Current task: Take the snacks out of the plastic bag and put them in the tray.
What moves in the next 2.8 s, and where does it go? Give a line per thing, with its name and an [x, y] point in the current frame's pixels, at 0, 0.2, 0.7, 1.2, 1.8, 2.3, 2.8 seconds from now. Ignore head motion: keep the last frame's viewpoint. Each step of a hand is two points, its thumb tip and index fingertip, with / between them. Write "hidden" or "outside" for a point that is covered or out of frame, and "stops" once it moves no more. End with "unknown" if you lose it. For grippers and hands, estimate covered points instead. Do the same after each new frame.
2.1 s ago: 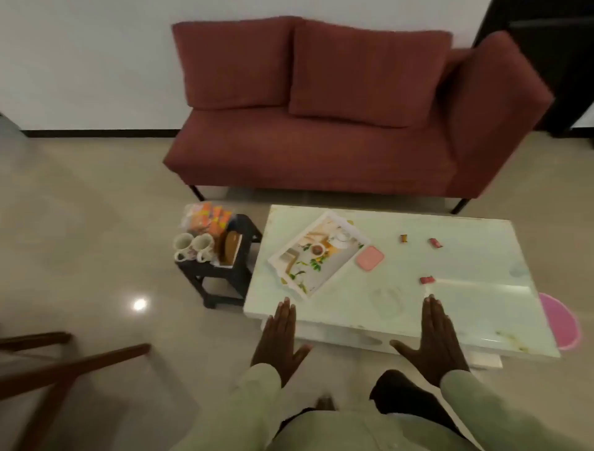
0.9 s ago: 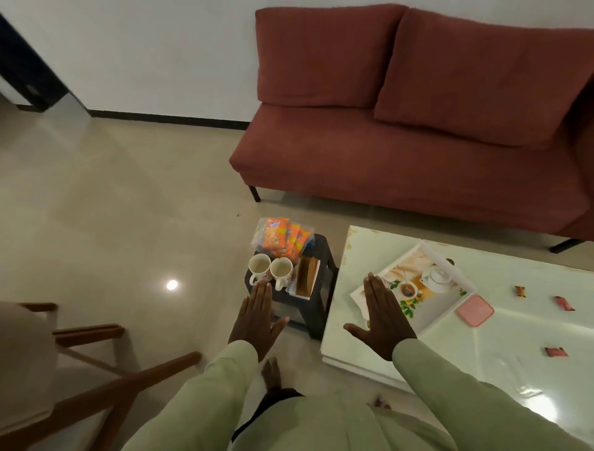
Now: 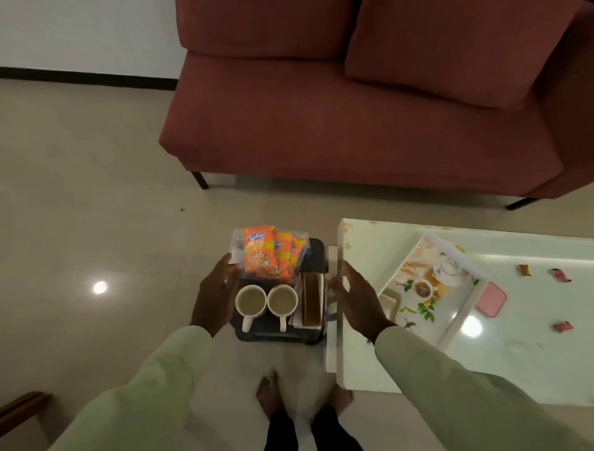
clear zip bag with blue seal: [269, 253] [269, 253] [267, 245] [263, 234] [357, 362] [378, 391] [373, 423]
orange Kurkure snack packet: [260, 250] [260, 250] [263, 245] [253, 248] [338, 420] [365, 442] outside
left hand: [240, 265]/[234, 254] [230, 240]/[232, 247] [248, 235]/[246, 236] [218, 238]/[213, 217] [284, 347]/[292, 322] [268, 333]/[276, 347] [387, 398]/[387, 400]
right hand: [328, 273]/[339, 261] [322, 246]/[314, 257] [293, 240]/[296, 240] [323, 240]/[328, 216] [516, 377]/[453, 325] [451, 427]/[484, 421] outside/[421, 438]

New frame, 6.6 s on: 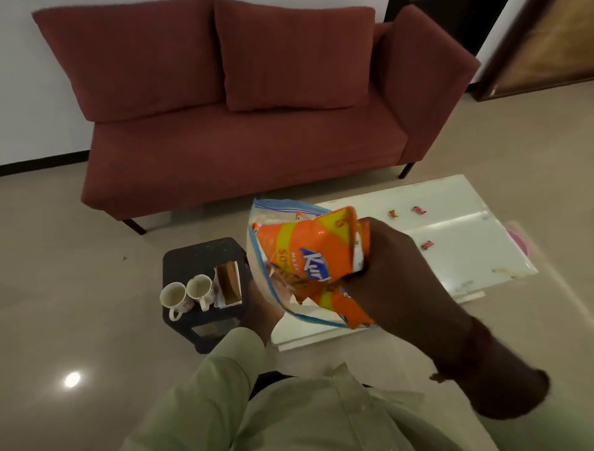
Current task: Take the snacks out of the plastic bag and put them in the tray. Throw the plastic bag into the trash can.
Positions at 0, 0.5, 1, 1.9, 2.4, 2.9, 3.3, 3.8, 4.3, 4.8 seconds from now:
clear zip bag with blue seal: hidden hidden [287, 285] [329, 245] [327, 210] [355, 248] [443, 293] outside outside outside
orange Kurkure snack packet: [306, 249] [420, 169] [363, 220] [332, 230] stops
orange Kurkure snack packet: hidden [398, 215] [347, 236] hidden hidden [320, 246] stops
orange Kurkure snack packet: hidden [373, 224] [335, 242] hidden hidden [323, 260] stops
right hand: [319, 267]/[334, 249] [402, 184]/[392, 166] [348, 227]/[343, 223] [353, 190]/[349, 187] [322, 243]/[328, 186] [367, 253]/[358, 236] [447, 275]/[436, 278] outside outside outside

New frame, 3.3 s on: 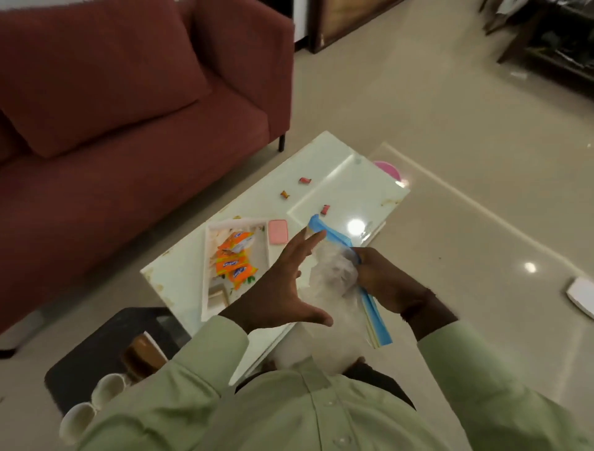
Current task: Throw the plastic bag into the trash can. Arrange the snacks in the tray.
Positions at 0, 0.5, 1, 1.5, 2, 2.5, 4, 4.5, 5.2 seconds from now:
clear zip bag with blue seal: [339, 284] [471, 247] [492, 198] [495, 151] [485, 126] [427, 137] [391, 176] stops
left hand: [336, 320]/[321, 232] [449, 250]/[439, 250] [488, 213]/[484, 194] [484, 150]/[472, 155] [481, 127]/[474, 125] [425, 136]/[422, 134] [434, 127]/[418, 114] [448, 135]/[427, 126] [393, 226]/[364, 222]
right hand: [335, 264]/[328, 271] [483, 256]/[478, 226] [491, 206]/[492, 195] [502, 157]/[492, 146] [490, 131]/[488, 125] [432, 139]/[430, 136] [448, 116]/[448, 99] [466, 126]/[460, 104] [409, 197]/[396, 169]

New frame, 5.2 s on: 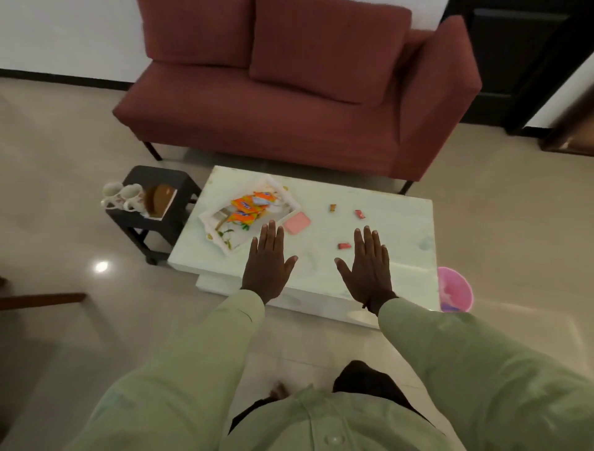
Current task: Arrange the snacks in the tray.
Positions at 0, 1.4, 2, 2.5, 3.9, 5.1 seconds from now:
orange Kurkure snack packet: [263, 198] [263, 198] [263, 198] [269, 195] [263, 175] [263, 175]
orange Kurkure snack packet: [248, 206] [248, 206] [248, 206] [248, 206] [250, 207] [282, 197]
left hand: [294, 255]/[277, 227] [206, 188]/[204, 173] [246, 200]/[244, 188] [258, 208]/[259, 206] [252, 191]/[252, 190] [277, 212]/[273, 217]
right hand: [340, 258]/[360, 231] [229, 192]/[254, 184] [257, 193]/[253, 200] [265, 200]/[267, 198] [247, 205]/[251, 216] [288, 183]/[294, 182]

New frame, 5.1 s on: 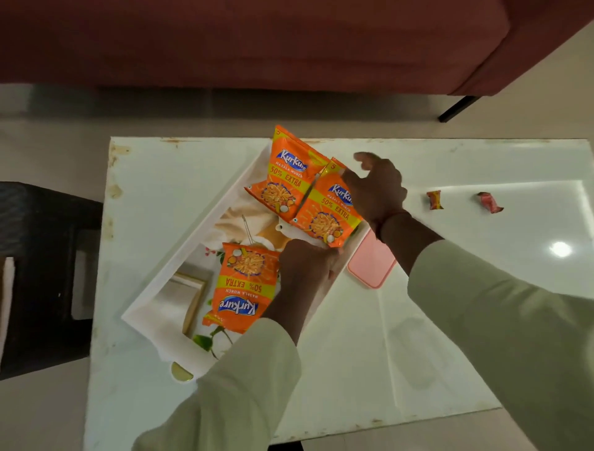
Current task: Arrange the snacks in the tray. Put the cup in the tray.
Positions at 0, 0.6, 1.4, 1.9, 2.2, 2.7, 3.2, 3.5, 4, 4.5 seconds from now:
orange Kurkure snack packet: [243, 286] [242, 288] [283, 219] [282, 215] [288, 221] stops
left hand: [338, 253]/[328, 265] [241, 235]/[236, 230] [283, 256]/[287, 257] [257, 261]/[257, 261] [276, 259]/[256, 220] [265, 305]/[233, 248] outside/[164, 442] outside unknown
right hand: [345, 167]/[351, 158] [235, 326]/[229, 336] [299, 170]/[293, 174] [307, 193]/[313, 175] [309, 223]/[322, 204] [316, 305]/[354, 245] outside/[478, 399] outside unknown

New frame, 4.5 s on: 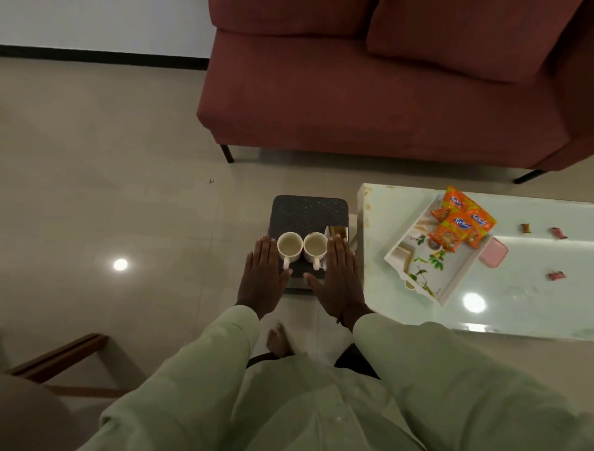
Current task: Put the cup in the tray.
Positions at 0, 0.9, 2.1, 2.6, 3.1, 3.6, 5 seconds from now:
white patterned mug: [290, 246] [290, 245] [382, 233] [470, 224] [442, 237] [437, 235] [442, 228]
white patterned mug: [316, 246] [315, 244] [424, 240] [511, 242] [470, 250] [460, 250] [461, 238]
left hand: [289, 269]/[273, 243] [288, 258]/[293, 264] [373, 254]/[378, 265] [455, 240]/[461, 250] [427, 247]/[429, 255] [424, 246]/[427, 254] [389, 240]/[388, 229]
right hand: [305, 272]/[332, 239] [316, 255]/[305, 265] [415, 264]/[408, 273] [494, 262]/[484, 269] [456, 267]/[446, 270] [448, 265]/[438, 269] [392, 256]/[415, 252]

